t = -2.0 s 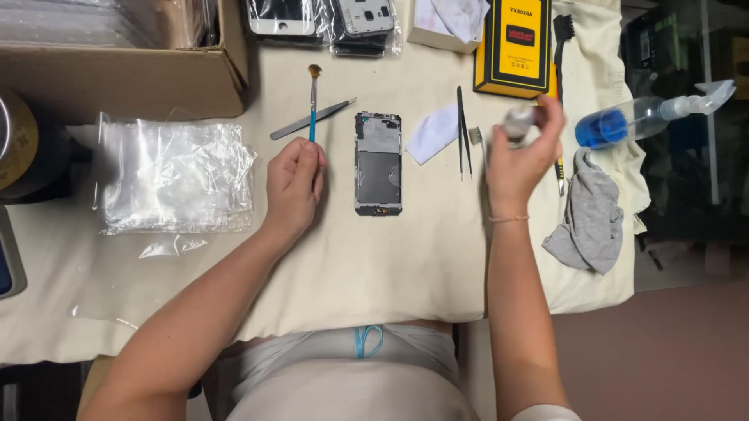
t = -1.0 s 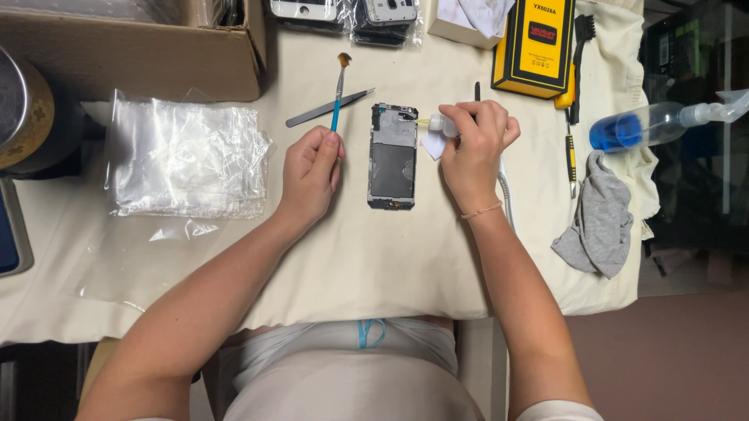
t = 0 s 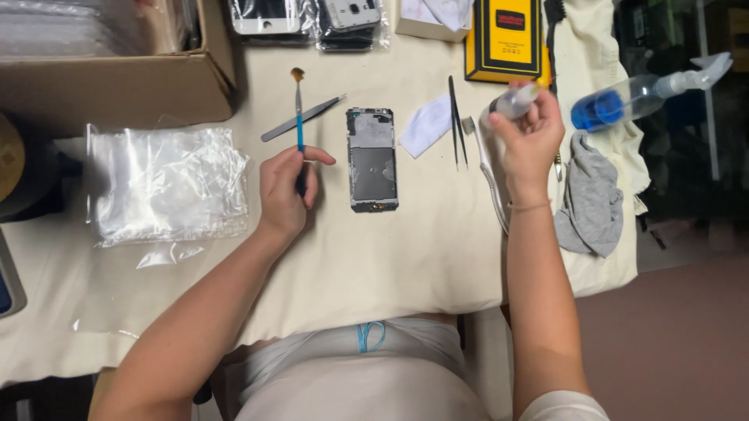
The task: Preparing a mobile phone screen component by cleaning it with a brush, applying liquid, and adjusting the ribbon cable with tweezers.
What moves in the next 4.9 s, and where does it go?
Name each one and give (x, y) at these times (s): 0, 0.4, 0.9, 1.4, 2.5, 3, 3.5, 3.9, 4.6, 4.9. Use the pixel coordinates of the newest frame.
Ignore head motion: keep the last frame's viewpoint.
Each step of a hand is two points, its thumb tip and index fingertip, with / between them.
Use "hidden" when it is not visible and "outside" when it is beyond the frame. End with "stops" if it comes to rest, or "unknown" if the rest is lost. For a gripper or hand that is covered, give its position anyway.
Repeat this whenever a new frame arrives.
small needle-tip squeeze bottle: (514, 102) (531, 91) stops
blue double-ended brush: (300, 131) (313, 122) (440, 144) (428, 112) (419, 114) (415, 107) (427, 107) (443, 112) (432, 119) (467, 115)
left hand: (296, 152)/(330, 166) (311, 151)/(339, 156) (365, 201)/(352, 161) (362, 220)/(349, 141) stops
right hand: (488, 114)/(524, 81) (514, 119)/(576, 83) (424, 142)/(399, 149) (412, 108)/(399, 119) (407, 109)/(390, 116) (401, 103)/(387, 113) (411, 105)/(400, 120) (429, 107)/(413, 123) (418, 113)/(404, 128) (447, 113)/(437, 115)

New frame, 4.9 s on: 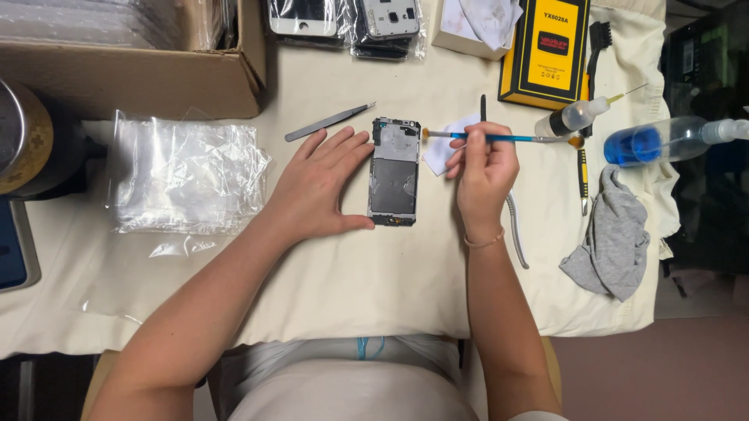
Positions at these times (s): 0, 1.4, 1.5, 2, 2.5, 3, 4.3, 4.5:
blue double-ended brush: (501, 138) (475, 190) (479, 193) (477, 197) (440, 219) (455, 215) (399, 245) (439, 226)
right hand: (479, 134)/(469, 134) (439, 170)/(436, 170) (438, 177)/(437, 181) (434, 177)/(433, 180) (400, 210)/(399, 216) (417, 210)/(419, 220) (405, 210)/(404, 218) (434, 202)/(435, 212)

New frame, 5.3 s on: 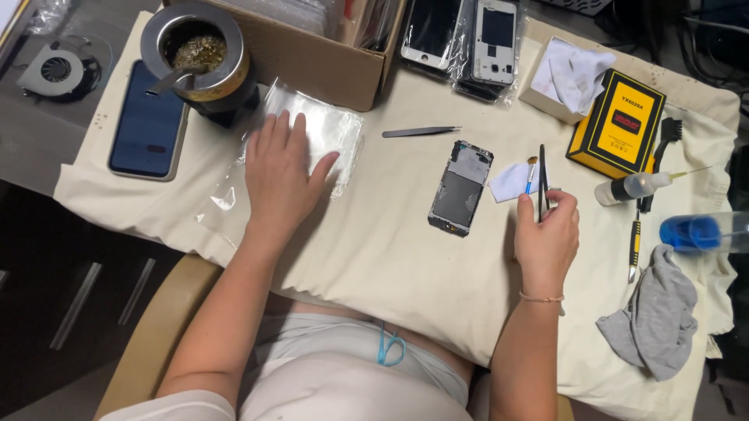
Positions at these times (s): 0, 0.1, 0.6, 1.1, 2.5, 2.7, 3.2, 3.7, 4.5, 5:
blue double-ended brush: (527, 191) (528, 199) (544, 211) stops
phone screen with gray metal backplate: (460, 188) (460, 188) (457, 191) (557, 166) (517, 125) (511, 125) (481, 144) (453, 178) (496, 146) (469, 159)
clear plastic sleeve: (232, 210) (232, 210) (287, 197) (423, 224) (410, 238) (411, 239) (415, 232) (418, 224) (471, 161) (469, 149)
left hand: (335, 154)/(300, 118) (326, 133)/(300, 104) (325, 129)/(322, 109) (444, 117)/(459, 122) (457, 154)/(460, 142) (458, 155)/(459, 140) (453, 149)/(456, 135) (450, 143)/(453, 127) (508, 102)/(522, 98) (487, 84)/(508, 77)
right hand: (528, 200)/(550, 198) (521, 199)/(535, 198) (455, 178)/(484, 140) (607, 155)/(622, 148) (574, 109)/(585, 102) (566, 109)/(573, 104) (516, 115)/(528, 105) (475, 151)/(477, 135) (536, 142)/(537, 130) (508, 156)/(513, 144)

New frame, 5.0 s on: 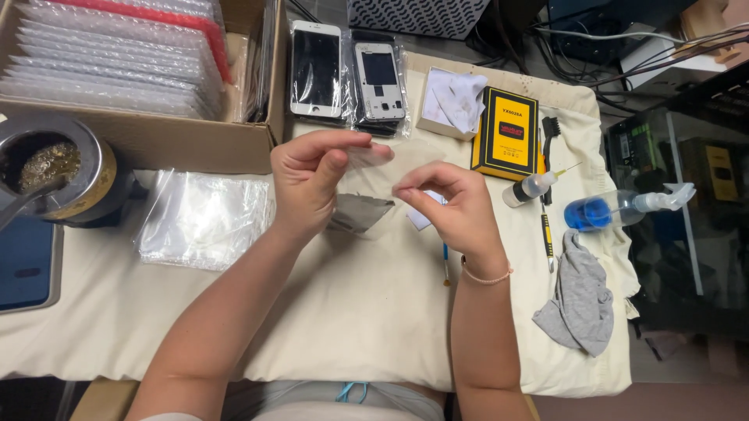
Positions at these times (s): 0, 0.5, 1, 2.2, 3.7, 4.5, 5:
phone screen with gray metal backplate: (358, 212) (387, 198) (390, 200) (378, 75) hidden (373, 82) (373, 82)
clear plastic sleeve: (365, 193) (388, 196) (411, 177) (382, 69) hidden (376, 82) (376, 82)
black phone screen with ribbon cable: hidden hidden hidden hidden (364, 113) (350, 204) (336, 198)
clear plastic sleeve: hidden hidden hidden hidden (331, 90) (345, 200) (355, 195)
left hand: (346, 149)/(369, 134) (364, 182)/(376, 168) (396, 221)/(380, 98) (349, 226)/(351, 218) (355, 232)/(355, 197) (307, 195)/(305, 184) (287, 183)/(285, 173)
right hand: (400, 194)/(400, 183) (420, 178)/(415, 170) (425, 164)/(429, 134) (399, 49)/(393, 50) (399, 133)/(404, 125) (464, 203)/(478, 198) (441, 221)/(447, 216)

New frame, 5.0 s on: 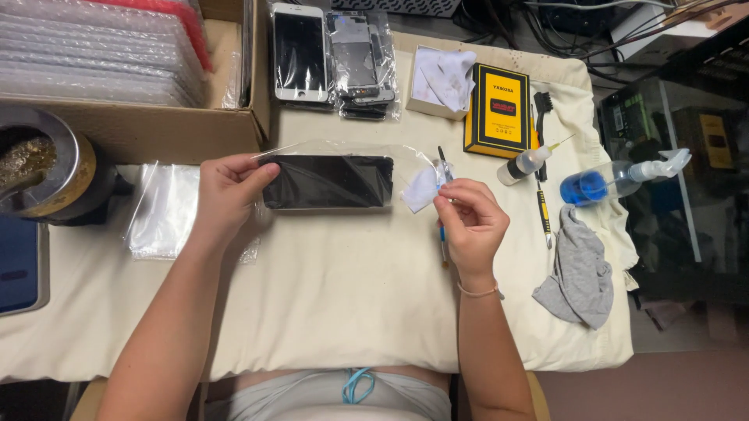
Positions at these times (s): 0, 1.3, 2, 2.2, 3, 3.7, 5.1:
black phone screen with ribbon cable: (328, 181) (336, 195) (410, 189) (389, 189) (361, 207) (372, 206) (372, 206)
clear plastic sleeve: (345, 173) (316, 192) (272, 252) (284, 253) (166, 272) stops
dark gray tweezers: (328, 161) (328, 161) (328, 161) (328, 161) (328, 161) (328, 161) (347, 172)
left hand: (276, 168)/(273, 158) (280, 177)/(283, 170) (191, 242)/(130, 223) (295, 265)/(274, 231) (353, 260)/(339, 191) (362, 269)/(357, 189) (346, 176)/(348, 168)
right hand: (435, 196)/(441, 191) (415, 217)/(396, 196) (465, 194)/(462, 181) (424, 214)/(421, 204) (358, 282)/(351, 259) (493, 232)/(501, 227) (464, 186)/(465, 184)

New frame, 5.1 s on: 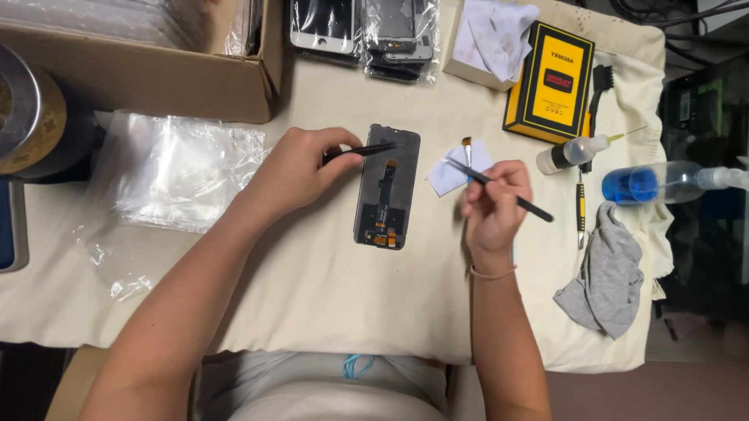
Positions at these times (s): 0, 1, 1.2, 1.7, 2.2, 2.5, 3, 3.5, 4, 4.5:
dark gray tweezers: (358, 151) (354, 168) (356, 170) (357, 173) (339, 168) (335, 172) (340, 182) (343, 184) stops
black tweezers: (500, 189) (453, 161) (432, 166) (392, 171) (382, 168) (378, 168) (378, 171) (378, 173) stops
left hand: (356, 156)/(360, 146) (342, 173)/(353, 170) (344, 172)/(354, 173) (345, 176)/(357, 176) (327, 177)/(341, 174) (325, 179)/(338, 181) (332, 187)/(345, 190) (338, 192)/(344, 199) (340, 188)/(343, 205) (338, 193)/(340, 211)
right hand: (493, 179)/(494, 176) (470, 185)/(488, 149) (453, 185)/(442, 170) (417, 200)/(406, 188) (421, 195)/(406, 189) (420, 195)/(402, 191) (416, 197)/(402, 194) (416, 197)/(401, 196) (419, 201)/(405, 192) (405, 209)/(399, 205)

